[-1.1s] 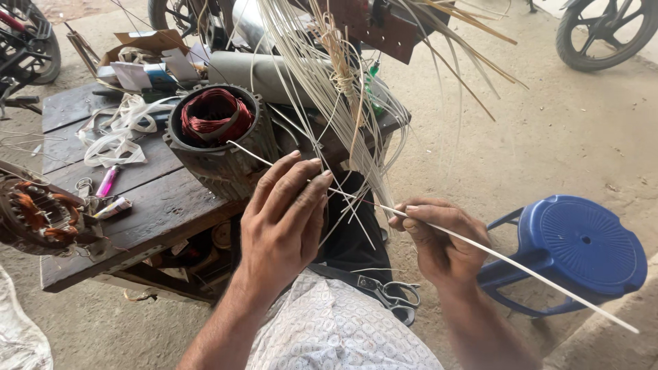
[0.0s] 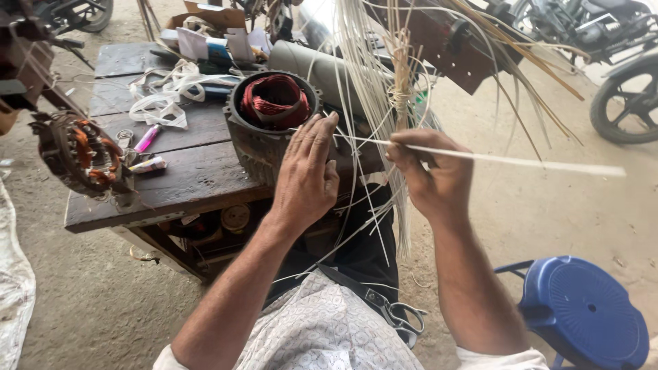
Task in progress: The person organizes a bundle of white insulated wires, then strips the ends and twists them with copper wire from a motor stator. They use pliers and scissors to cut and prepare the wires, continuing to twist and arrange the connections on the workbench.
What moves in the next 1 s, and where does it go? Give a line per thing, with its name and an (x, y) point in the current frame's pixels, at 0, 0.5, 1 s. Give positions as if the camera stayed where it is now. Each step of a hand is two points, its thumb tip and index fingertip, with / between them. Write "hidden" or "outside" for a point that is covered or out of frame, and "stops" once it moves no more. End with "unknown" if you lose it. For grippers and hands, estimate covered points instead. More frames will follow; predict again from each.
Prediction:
long white insulated wire: (463, 155) (381, 67) (404, 61)
left hand: (321, 166)/(331, 111) (260, 151)/(253, 77) (304, 104)/(304, 94)
right hand: (392, 146)/(394, 141) (290, 124)/(291, 115) (287, 116)/(288, 116)

